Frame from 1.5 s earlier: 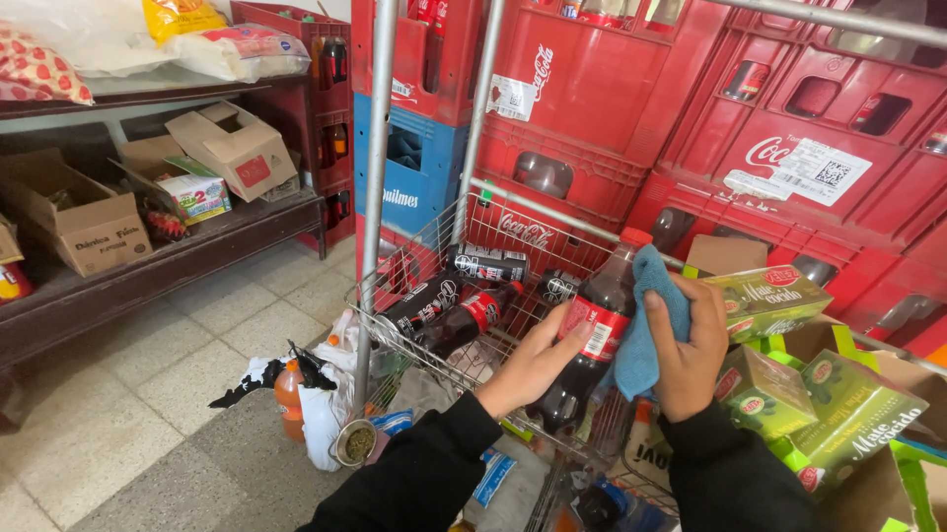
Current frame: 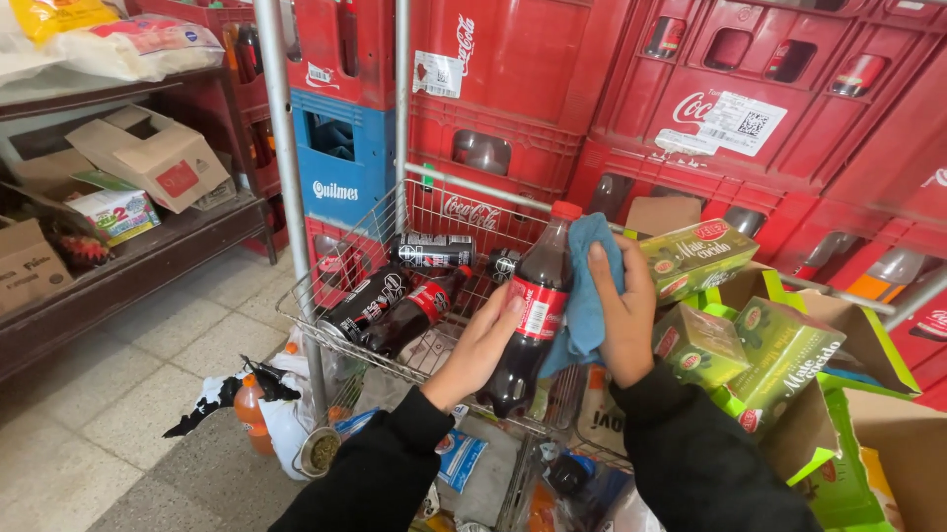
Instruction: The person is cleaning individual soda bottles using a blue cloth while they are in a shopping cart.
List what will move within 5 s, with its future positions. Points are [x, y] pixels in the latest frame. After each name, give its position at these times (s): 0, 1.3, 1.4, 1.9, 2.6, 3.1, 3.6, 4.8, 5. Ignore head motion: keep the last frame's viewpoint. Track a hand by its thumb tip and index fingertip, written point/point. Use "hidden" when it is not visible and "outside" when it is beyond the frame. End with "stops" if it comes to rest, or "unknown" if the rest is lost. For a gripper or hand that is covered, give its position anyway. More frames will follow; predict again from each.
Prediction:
Coca-Cola bottle with red cap: [534, 312] [543, 315] [538, 312] [508, 294] [543, 317] [544, 305] [539, 313] stops
blue cloth: [587, 293] [596, 288] [562, 311] [497, 386] [600, 296] [531, 353] [503, 386] [531, 350] [502, 379]
left hand: [528, 309]/[535, 280] [528, 314]/[534, 281] [526, 309]/[537, 281] [463, 297]/[482, 284] [528, 323]/[532, 289] [505, 310]/[533, 296] [504, 294]/[526, 281] [513, 306]/[535, 286] [490, 304]/[514, 287]
right hand: [598, 243]/[594, 228] [586, 271]/[622, 242] [549, 302]/[571, 267] [487, 399]/[481, 386] [593, 261]/[608, 239] [517, 356]/[516, 335] [496, 394]/[491, 391] [517, 354]/[525, 330] [493, 404]/[497, 386]

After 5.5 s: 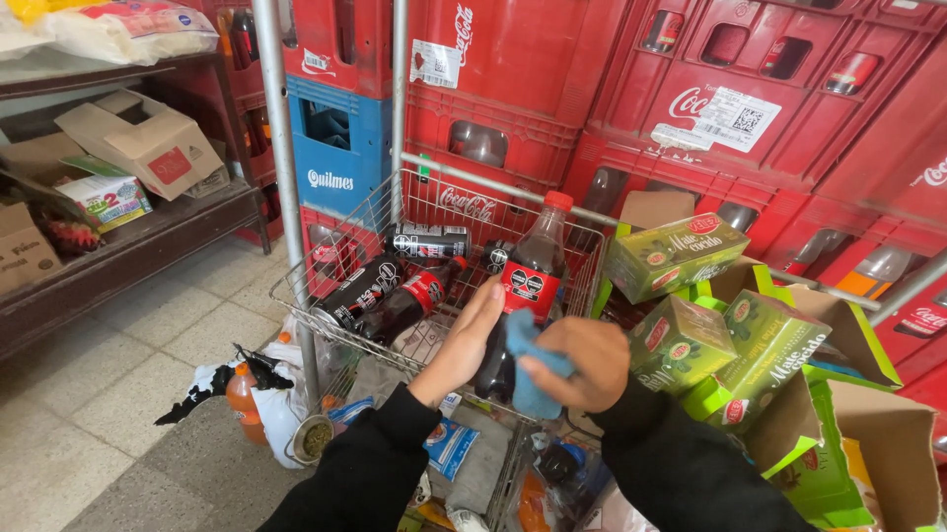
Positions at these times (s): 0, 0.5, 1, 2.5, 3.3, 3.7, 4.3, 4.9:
blue cloth: [533, 362] [575, 344] [576, 341] [533, 306] [508, 335] [582, 273] [515, 351] [522, 354]
left hand: [487, 291]/[506, 274] [503, 291]/[522, 267] [529, 320]/[518, 288] [504, 297]/[518, 264] [494, 299]/[512, 267] [506, 296]/[517, 266] [496, 293]/[509, 263] [503, 294]/[513, 266]
right hand: [519, 361]/[524, 349] [549, 258]/[544, 302] [559, 261]/[551, 276] [527, 323]/[520, 298] [507, 344]/[496, 334] [587, 238]/[605, 230] [499, 347]/[509, 332] [513, 353]/[511, 337]

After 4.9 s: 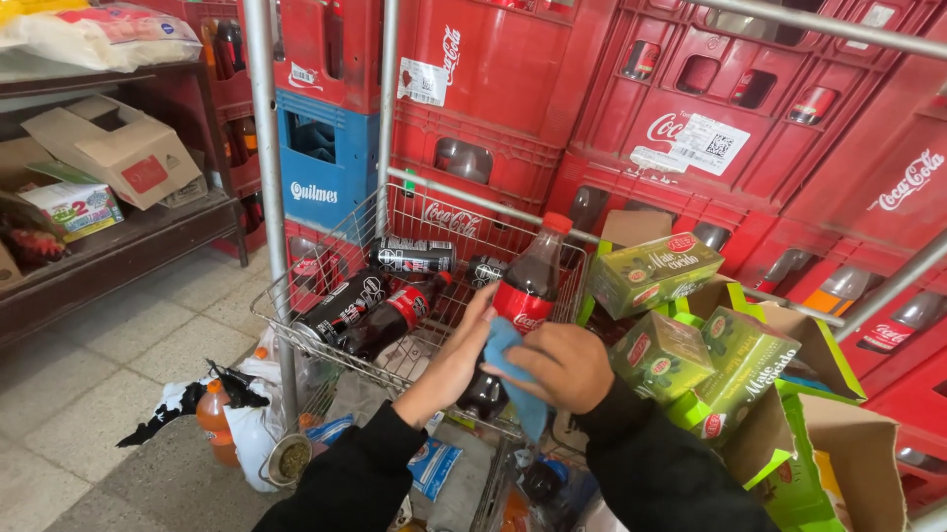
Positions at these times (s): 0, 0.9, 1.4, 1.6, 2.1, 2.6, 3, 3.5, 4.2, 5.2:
blue cloth: [512, 369] [563, 355] [561, 353] [548, 355] [568, 290] [511, 357] [512, 351] [571, 285] [509, 377] [534, 328]
left hand: [494, 309]/[503, 281] [516, 329]/[500, 265] [506, 316]/[503, 283] [493, 300]/[503, 276] [502, 310]/[511, 284] [485, 309]/[498, 289] [494, 307]/[504, 284] [507, 306]/[510, 287] [490, 310]/[500, 286] [483, 312]/[497, 288]
right hand: [503, 369]/[501, 352] [560, 274]/[535, 266] [568, 282]/[551, 262] [527, 307]/[529, 274] [554, 274]/[573, 244] [487, 396]/[484, 387] [493, 383]/[488, 382] [554, 250]/[571, 238] [485, 410]/[492, 399] [513, 322]/[525, 310]

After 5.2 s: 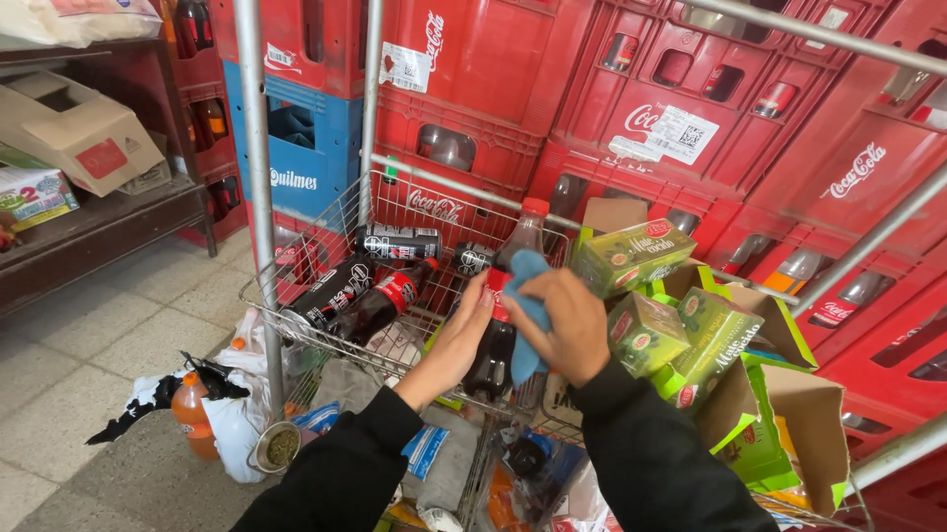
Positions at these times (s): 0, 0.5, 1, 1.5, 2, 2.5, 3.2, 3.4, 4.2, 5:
Coca-Cola bottle with red cap: [505, 300] [504, 298] [484, 301] [484, 316] [487, 311] [492, 314] [492, 320] [484, 310] [397, 276] [387, 281]
blue cloth: [528, 310] [518, 364] [582, 327] [552, 322] [559, 342] [568, 338] [564, 353] [560, 334] [486, 346] [482, 345]
left hand: [484, 295]/[493, 273] [509, 312]/[491, 262] [501, 335]/[487, 262] [489, 348]/[485, 290] [481, 342]/[485, 288] [489, 346]/[490, 289] [502, 360]/[502, 295] [504, 346]/[487, 284] [427, 282]/[398, 259] [414, 293]/[377, 265]
right hand: [508, 305]/[520, 293] [501, 379]/[513, 371] [625, 291]/[614, 282] [529, 318]/[530, 294] [554, 284]/[536, 276] [598, 261]/[571, 256] [560, 287]/[548, 266] [595, 252]/[579, 237] [482, 334]/[490, 287] [489, 297]/[469, 292]

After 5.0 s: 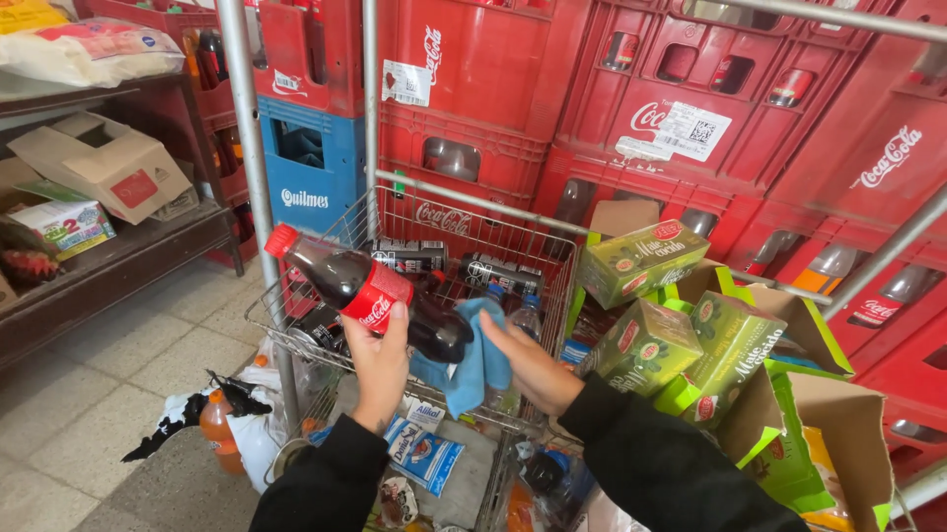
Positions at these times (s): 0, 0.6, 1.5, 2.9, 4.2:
Coca-Cola bottle with red cap: [376, 297] [391, 309] [411, 309] [448, 308] [436, 291]
blue cloth: [469, 359] [484, 364] [487, 375] [524, 349] [521, 349]
left hand: [404, 308]/[366, 281] [431, 325]/[384, 288] [448, 327]/[398, 280] [482, 333]/[441, 291] [469, 311]/[430, 294]
right hand: [472, 310]/[457, 305] [467, 327]/[474, 344] [459, 319]/[453, 361] [509, 305]/[521, 318] [505, 308]/[520, 320]

